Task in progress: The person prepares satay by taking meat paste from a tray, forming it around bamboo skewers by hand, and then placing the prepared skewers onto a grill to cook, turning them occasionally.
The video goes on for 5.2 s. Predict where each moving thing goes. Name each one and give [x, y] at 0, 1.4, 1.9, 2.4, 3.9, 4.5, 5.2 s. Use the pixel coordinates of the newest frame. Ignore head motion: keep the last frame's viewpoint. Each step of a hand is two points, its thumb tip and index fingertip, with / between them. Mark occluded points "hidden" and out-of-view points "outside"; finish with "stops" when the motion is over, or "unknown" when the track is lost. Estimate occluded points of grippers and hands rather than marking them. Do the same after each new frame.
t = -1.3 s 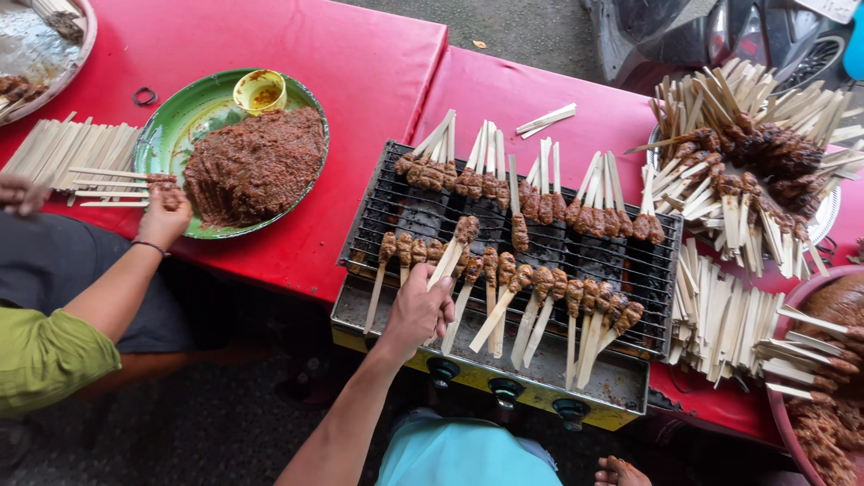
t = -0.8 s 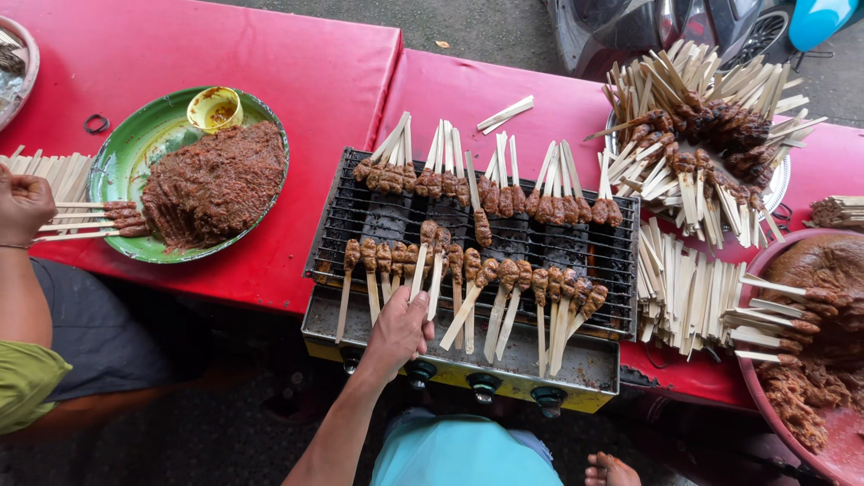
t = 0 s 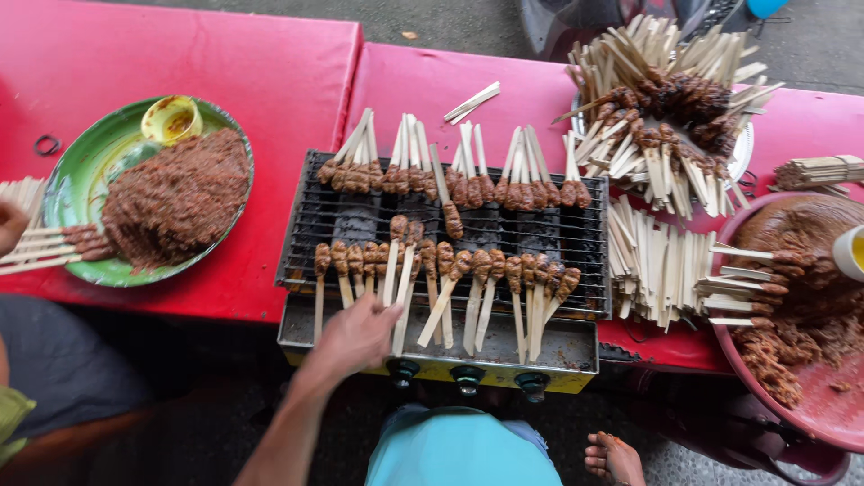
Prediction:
single satay skewer: [447, 200] [443, 253] [451, 256] stops
wide bunch of satay skewers: [354, 162] [354, 162] [354, 162] [354, 162] [354, 162] [348, 166] [358, 239]
left hand: [385, 335]/[399, 322] [425, 329]/[429, 310] [456, 347]/[441, 353] [479, 192]/[463, 209] [504, 267]/[491, 242] [369, 122]/[368, 127] [435, 298]/[424, 292]
right hand: [599, 429]/[586, 438] [604, 414]/[592, 422] [601, 415]/[589, 424] [622, 420]/[610, 428] [613, 441]/[599, 447] unknown

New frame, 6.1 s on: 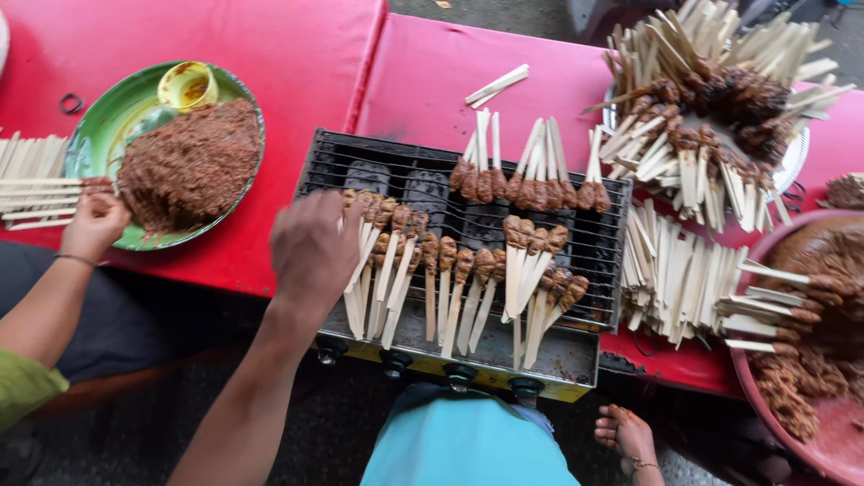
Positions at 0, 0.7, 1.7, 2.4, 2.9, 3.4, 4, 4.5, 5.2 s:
bunch of satay skewers: [481, 167] [477, 167] hidden [459, 245] stops
large bunch of satay skewers: [543, 177] [543, 177] [523, 180] [487, 151] [354, 143] [366, 153] stops
small bunch of satay skewers: [594, 181] [594, 181] [594, 181] [594, 181] [594, 181] [594, 181] [594, 181] [574, 183] [416, 157]
left hand: [366, 214]/[348, 231] [507, 133]/[505, 138] [564, 135]/[519, 131] [499, 106]/[485, 117] [376, 95]/[380, 112] [398, 104]/[390, 98] [591, 119]/[563, 115] [575, 134]/[571, 141] [415, 105]/[407, 119]
right hand: [610, 406]/[598, 412] outside outside [647, 477]/[629, 476] [590, 454]/[577, 460] [569, 484]/[555, 485] outside unknown

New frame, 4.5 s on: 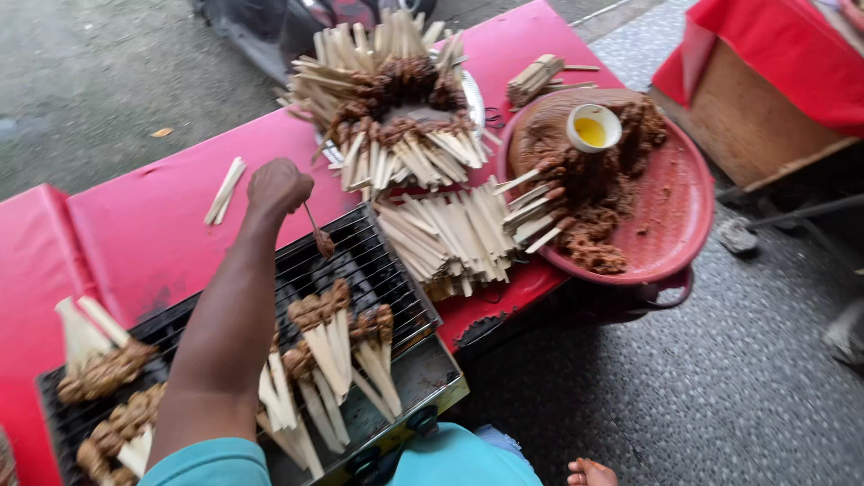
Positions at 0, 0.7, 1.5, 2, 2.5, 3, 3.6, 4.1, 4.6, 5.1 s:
small bunch of satay skewers: [320, 235] [158, 322] [161, 323] [161, 323] hidden hidden hidden hidden hidden hidden
bunch of raw satay skewers: [537, 197] [537, 197] [537, 197] [537, 197] [537, 197] [537, 197] [542, 191] [599, 178] [666, 203] [681, 203]
left hand: [293, 195]/[296, 202] [127, 275]/[129, 292] [73, 297]/[74, 309] [388, 349]/[396, 339] [516, 318]/[508, 321] [531, 237]/[507, 182] [539, 224]/[521, 224] [586, 213]/[579, 225] [653, 227]/[642, 241] [666, 216]/[657, 239]

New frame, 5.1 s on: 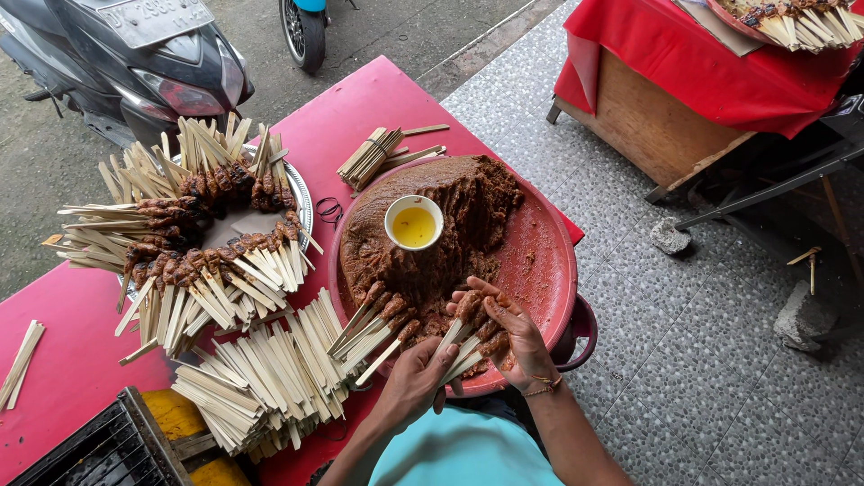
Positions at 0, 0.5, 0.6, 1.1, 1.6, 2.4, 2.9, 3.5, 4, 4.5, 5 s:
bunch of raw satay skewers: [471, 332] [479, 340] [478, 340] [475, 311] [352, 334] outside outside outside stops
bunch of raw satay skewers: [374, 321] [374, 321] [374, 321] [374, 321] [374, 321] [374, 321] [374, 321] [380, 312] [381, 315] [388, 316] [399, 310]
left hand: [458, 350]/[457, 375] [466, 369]/[457, 382] [466, 366]/[459, 379] [410, 320]/[417, 311] [269, 365]/[274, 349] outside outside [373, 342]/[356, 327] [383, 353]/[367, 353] [394, 359]/[376, 358] [394, 352]/[395, 361]
right hand: [486, 309]/[469, 287] [496, 302]/[470, 280] [496, 301]/[464, 286] [508, 289]/[486, 268] [431, 289]/[395, 269] [364, 337]/[361, 327] [405, 337]/[397, 332] [491, 322]/[477, 315] [506, 330]/[490, 326] [504, 331]/[489, 328] [506, 326]/[487, 319]

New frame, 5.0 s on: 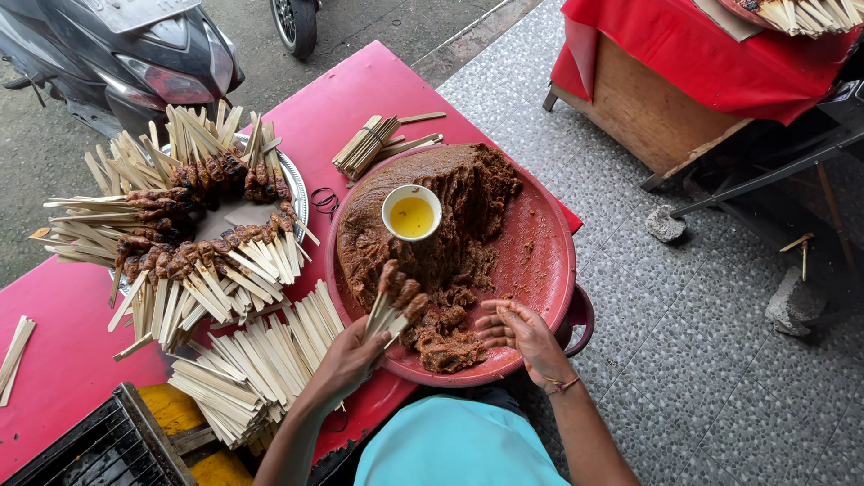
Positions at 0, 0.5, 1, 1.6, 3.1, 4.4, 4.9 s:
bunch of raw satay skewers: [394, 301] [472, 312] [477, 294] [153, 405] outside stops
small bunch of raw satay skewers: hidden [380, 323] [380, 323] [380, 323] [394, 316] [451, 308] [463, 309]
left hand: [390, 343]/[391, 352] [460, 343]/[451, 360] [418, 312]/[416, 299] [10, 475]/[27, 458] [400, 352]/[369, 332] [433, 347]/[439, 365] [459, 358]/[458, 360]
right hand: [500, 316]/[482, 309] [508, 283]/[476, 261] [509, 265]/[488, 243] [368, 298]/[360, 266] [506, 309]/[490, 304] [469, 318]/[457, 297] [479, 304]/[471, 283]

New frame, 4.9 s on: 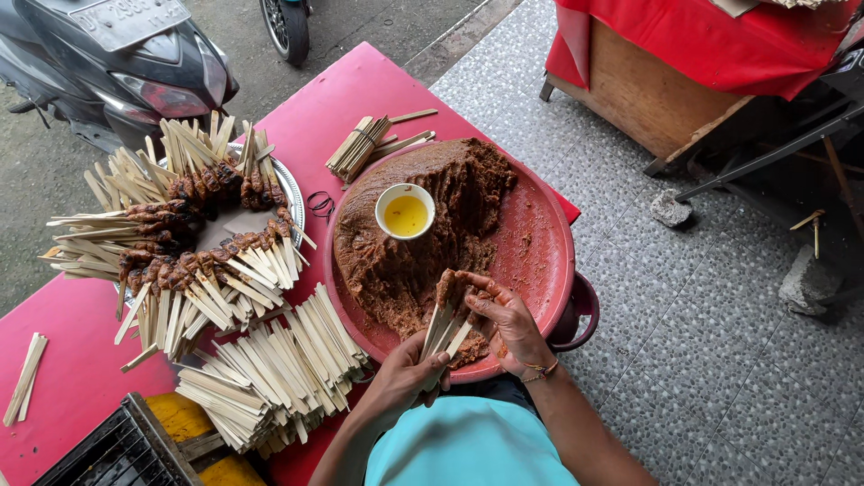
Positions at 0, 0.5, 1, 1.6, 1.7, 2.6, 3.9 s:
small bunch of raw satay skewers: [451, 312] [460, 313] [310, 347] outside outside [54, 452] [54, 452]
left hand: [449, 361]/[450, 362] [417, 348]/[422, 343] [268, 348]/[268, 331] outside [34, 408]/[41, 415] [340, 365]/[321, 371] [316, 349]/[327, 350]
right hand: [469, 305]/[460, 284] [486, 280]/[464, 267] [397, 300]/[380, 279] [402, 327]/[395, 314] [414, 329]/[409, 314] [428, 233]/[418, 221] [512, 286]/[496, 284]

